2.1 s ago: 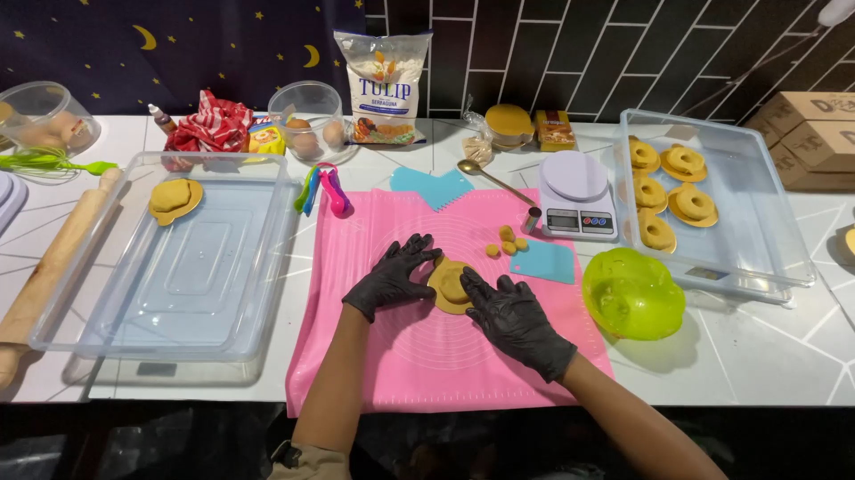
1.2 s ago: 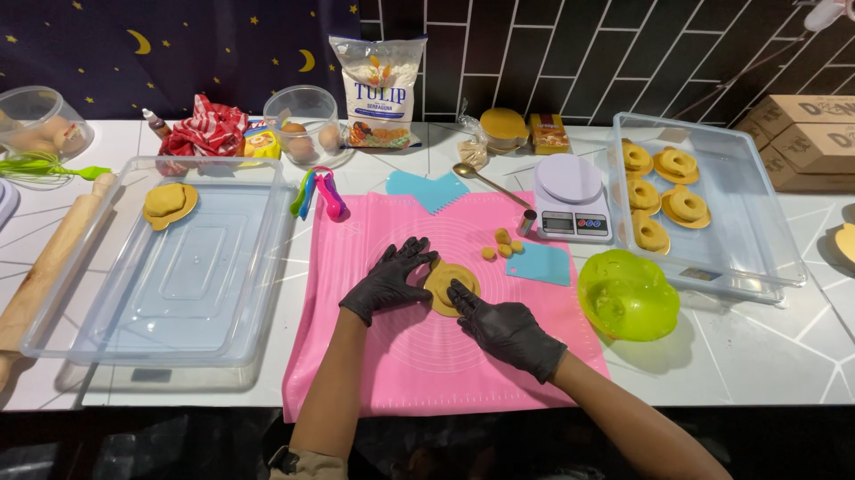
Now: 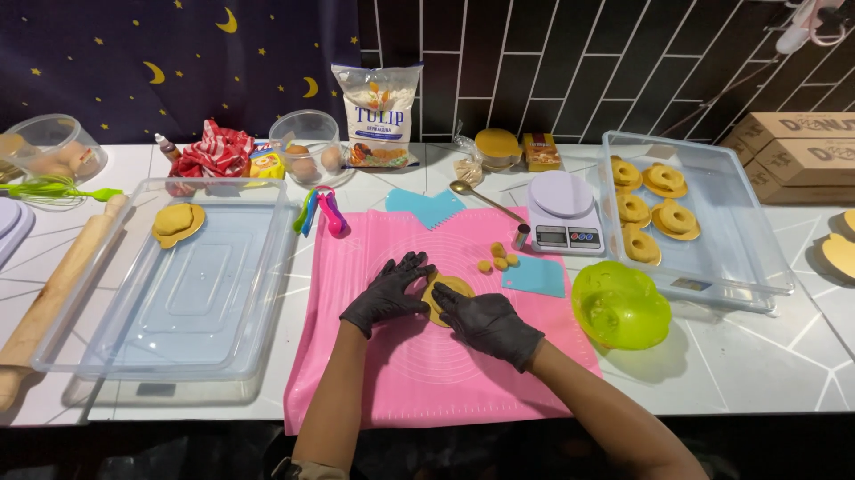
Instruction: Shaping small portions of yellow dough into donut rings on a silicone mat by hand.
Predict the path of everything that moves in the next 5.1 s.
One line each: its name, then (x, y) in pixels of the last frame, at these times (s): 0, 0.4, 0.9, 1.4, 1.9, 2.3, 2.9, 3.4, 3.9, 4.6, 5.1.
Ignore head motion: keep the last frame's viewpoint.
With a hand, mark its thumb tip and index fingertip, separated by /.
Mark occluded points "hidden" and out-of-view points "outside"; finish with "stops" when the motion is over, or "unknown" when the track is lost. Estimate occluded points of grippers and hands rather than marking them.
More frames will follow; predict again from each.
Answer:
right hand: (450, 333)/(434, 293) (453, 318)/(439, 290) (464, 319)/(453, 289) (464, 328)/(452, 297) (454, 334)/(448, 295) (453, 317)/(441, 287) (447, 324)/(440, 291) (453, 333)/(438, 301) (465, 330)/(455, 299) (459, 307)/(449, 292) (445, 305)/(439, 290)

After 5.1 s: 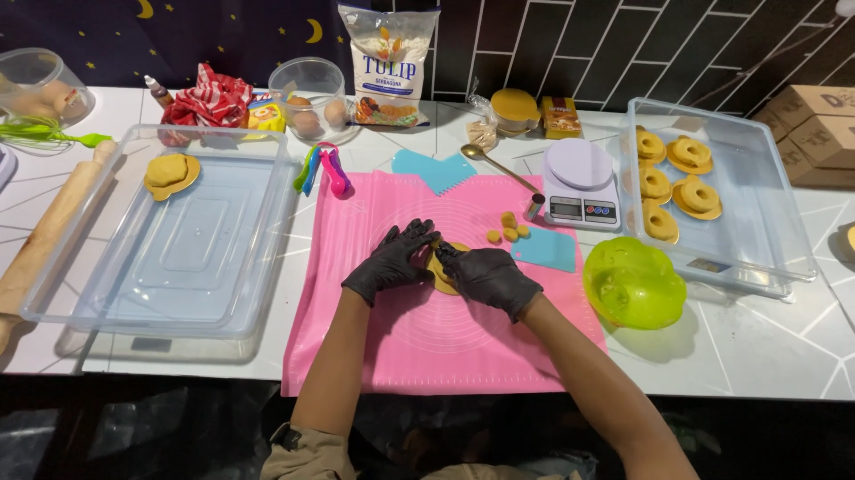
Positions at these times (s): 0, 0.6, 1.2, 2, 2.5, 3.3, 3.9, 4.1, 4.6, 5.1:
left hand: (437, 281)/(441, 235) (436, 282)/(440, 234) (437, 283)/(441, 235) (438, 281)/(441, 235) (428, 272)/(429, 230) (469, 312)/(457, 247) (460, 306)/(453, 254) (462, 306)/(457, 249) (468, 307)/(462, 251) (467, 308)/(464, 248)
right hand: (449, 275)/(444, 258) (449, 297)/(442, 271) (457, 311)/(447, 283) (473, 297)/(461, 259) (493, 257)/(485, 242) stops

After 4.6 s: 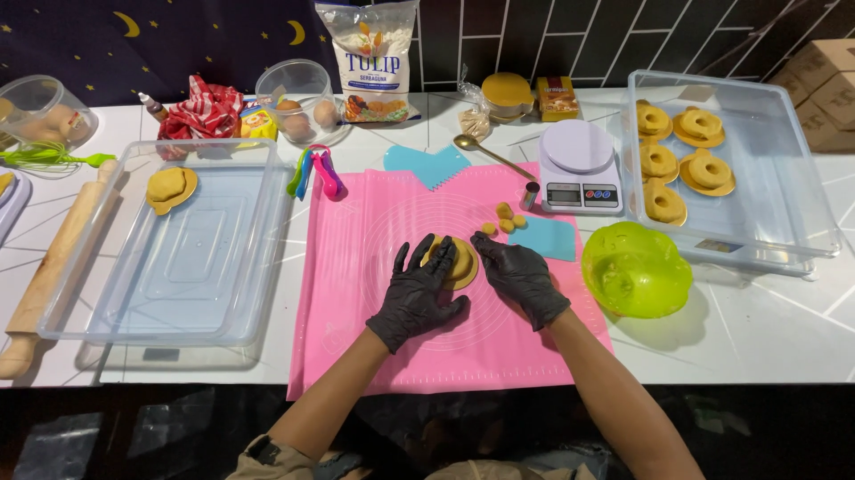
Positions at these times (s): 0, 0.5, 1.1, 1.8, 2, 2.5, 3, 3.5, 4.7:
left hand: (463, 305)/(454, 249) (462, 306)/(456, 245) (462, 304)/(464, 248) (454, 300)/(458, 260) (455, 299)/(462, 261) (453, 299)/(461, 264) (449, 294)/(450, 253) (453, 293)/(451, 246) (467, 296)/(465, 248)

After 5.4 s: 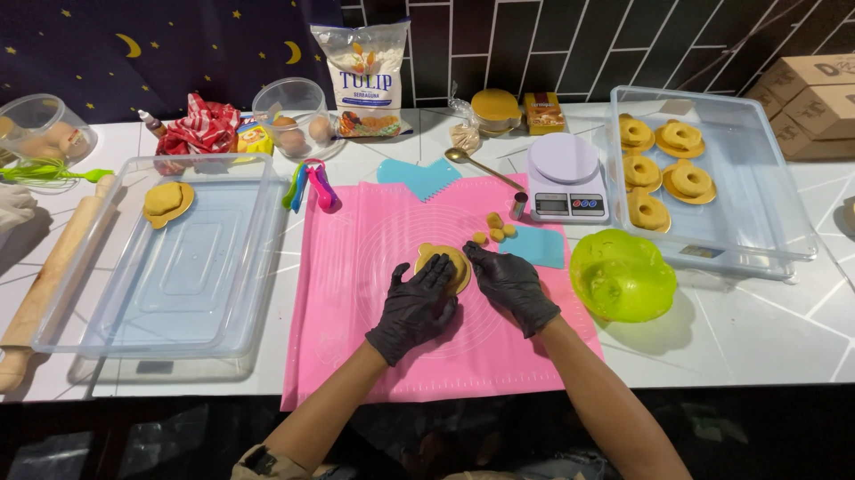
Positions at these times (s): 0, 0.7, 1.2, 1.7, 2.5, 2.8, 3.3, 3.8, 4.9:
left hand: (450, 304)/(453, 267) (451, 311)/(451, 263) (447, 306)/(449, 263) (450, 307)/(445, 257) (452, 309)/(460, 261) (451, 305)/(458, 267) (447, 300)/(451, 284) (453, 303)/(447, 264) (456, 305)/(449, 265)

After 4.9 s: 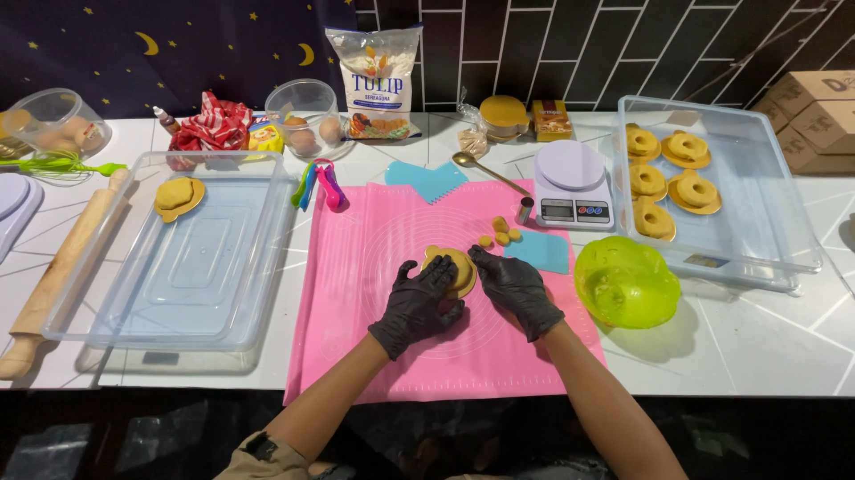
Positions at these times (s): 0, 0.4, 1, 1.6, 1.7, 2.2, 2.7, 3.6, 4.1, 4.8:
left hand: (461, 307)/(455, 268) (459, 310)/(456, 264) (458, 303)/(452, 264) (457, 306)/(456, 264) (457, 309)/(456, 258) (458, 306)/(467, 264) (454, 298)/(458, 279) (451, 289)/(451, 260) (455, 298)/(458, 259) (455, 297)/(466, 268)

